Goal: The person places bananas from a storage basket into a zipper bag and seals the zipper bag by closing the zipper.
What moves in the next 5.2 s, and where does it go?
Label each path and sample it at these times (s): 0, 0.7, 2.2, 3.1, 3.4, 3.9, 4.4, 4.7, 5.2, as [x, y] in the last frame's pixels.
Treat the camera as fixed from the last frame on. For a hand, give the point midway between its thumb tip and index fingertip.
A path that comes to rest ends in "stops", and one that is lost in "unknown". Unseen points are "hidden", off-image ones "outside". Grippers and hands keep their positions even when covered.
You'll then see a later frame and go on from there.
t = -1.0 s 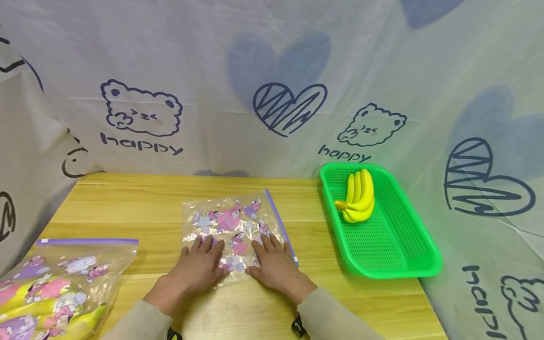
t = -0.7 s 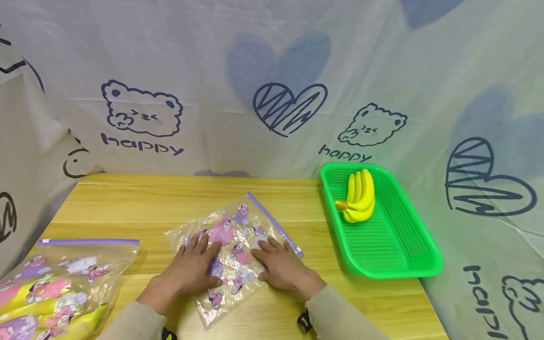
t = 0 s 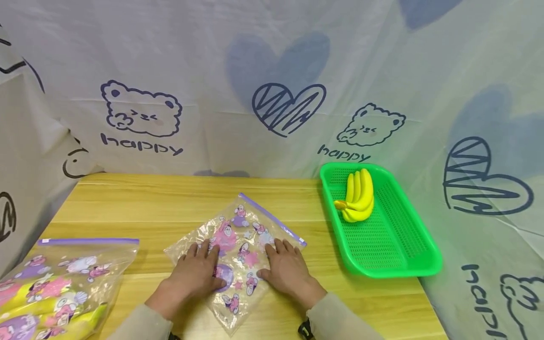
clear zipper bag with cartoon print and purple zipper: [235, 257] [235, 257] [238, 255] [230, 242] [227, 239] [221, 245] [227, 242] [229, 244] [235, 240]
left hand: [223, 259] [221, 263] [223, 260] [226, 204] [225, 195] [222, 201] [239, 213] [241, 218] [226, 224]
right hand: [261, 253] [274, 243] [285, 224] [270, 216] [267, 219] [260, 227] [250, 224] [254, 224] [281, 216]

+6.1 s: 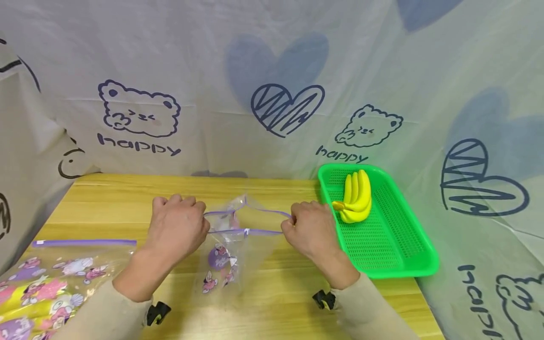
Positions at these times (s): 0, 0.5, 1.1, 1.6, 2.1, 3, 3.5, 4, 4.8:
clear zipper bag with cartoon print and purple zipper: [234, 241] [225, 249] [218, 251] [221, 251] [223, 252] [221, 252] stops
left hand: [202, 217] [218, 221] [214, 215] [223, 222] [225, 222] [221, 223] stops
right hand: [291, 222] [274, 231] [268, 234] [261, 227] [263, 226] [337, 202] [351, 210] stops

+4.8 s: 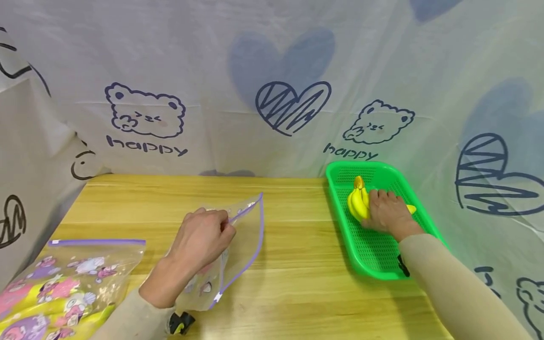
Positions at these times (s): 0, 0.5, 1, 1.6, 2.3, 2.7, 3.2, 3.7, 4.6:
clear zipper bag with cartoon print and purple zipper: [224, 255] [221, 251] [210, 242] [223, 237] [240, 221] [244, 231] [242, 245] [235, 250] [244, 245]
bunch of yellow bananas: [371, 204] [353, 193] [312, 210] [261, 247] [281, 262] [289, 251] [288, 253] [283, 257] [270, 243]
left hand: [225, 227] [222, 222] [225, 217] [244, 223] [253, 226] [258, 232] stops
right hand: [361, 209] [343, 199] [304, 213] [263, 250] [272, 249] [278, 228] [277, 223] [274, 224] [269, 215]

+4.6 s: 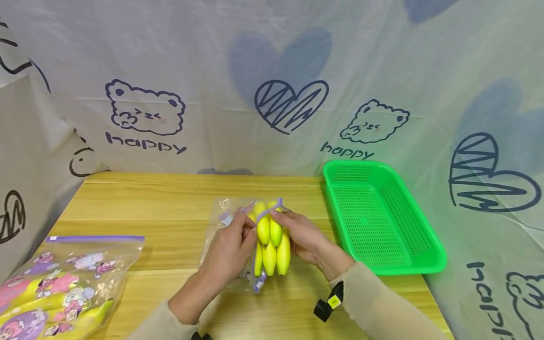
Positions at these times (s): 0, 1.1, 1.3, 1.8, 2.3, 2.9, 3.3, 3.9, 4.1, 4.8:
clear zipper bag with cartoon print and purple zipper: [242, 241] [258, 237] [259, 239] [259, 234] [257, 241] [257, 240] [257, 240] [263, 234] [256, 241] [256, 244]
bunch of yellow bananas: [269, 238] [265, 237] [262, 237] [253, 225] [258, 238] [256, 239] [252, 241] [261, 236] [253, 241] [253, 243]
left hand: [255, 228] [257, 229] [256, 230] [259, 236] [250, 227] [244, 219] [240, 215] [239, 206] [239, 204] [244, 206]
right hand: [267, 212] [264, 221] [262, 225] [259, 223] [258, 228] [274, 222] [285, 221] [282, 205] [283, 215] [279, 225]

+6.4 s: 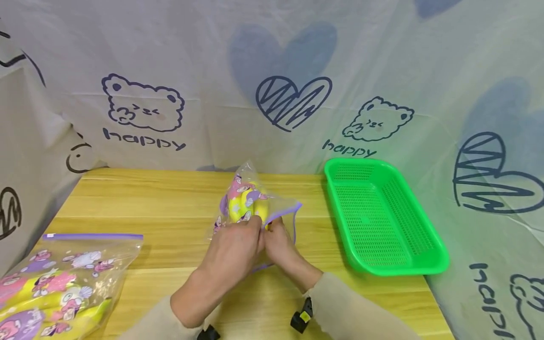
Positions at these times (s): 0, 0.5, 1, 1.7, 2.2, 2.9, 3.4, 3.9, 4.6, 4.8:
clear zipper bag with cartoon print and purple zipper: [251, 215] [250, 203] [257, 235] [249, 230] [260, 242] [251, 241] [266, 229] [267, 224] [262, 224] [260, 225]
bunch of yellow bananas: [247, 208] [243, 203] [244, 212] [247, 238] [259, 260] [247, 256] [264, 243] [263, 235] [256, 236] [254, 237]
left hand: [256, 232] [271, 238] [247, 216] [231, 201] [235, 197] [235, 197] [228, 210] [214, 206] [209, 197] [210, 198]

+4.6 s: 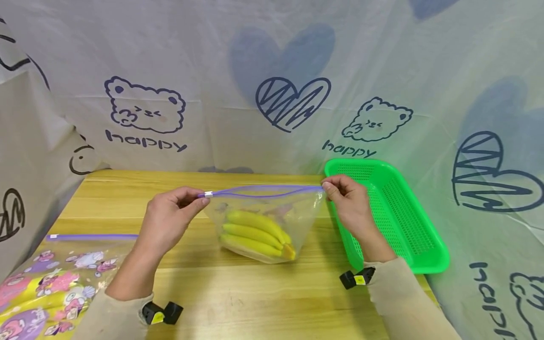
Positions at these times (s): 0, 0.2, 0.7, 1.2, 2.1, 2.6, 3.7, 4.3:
clear zipper bag with cartoon print and purple zipper: [262, 224] [260, 225] [265, 226] [265, 229] [264, 238] [260, 238] [241, 227] [238, 227]
bunch of yellow bananas: [256, 235] [255, 236] [256, 237] [254, 240] [251, 246] [250, 247] [237, 236] [234, 236]
left hand: [210, 196] [211, 198] [218, 197] [217, 199] [212, 207] [204, 208] [181, 198] [175, 197]
right hand: [319, 183] [312, 184] [266, 190] [223, 199] [220, 206] [232, 206] [286, 199] [298, 198]

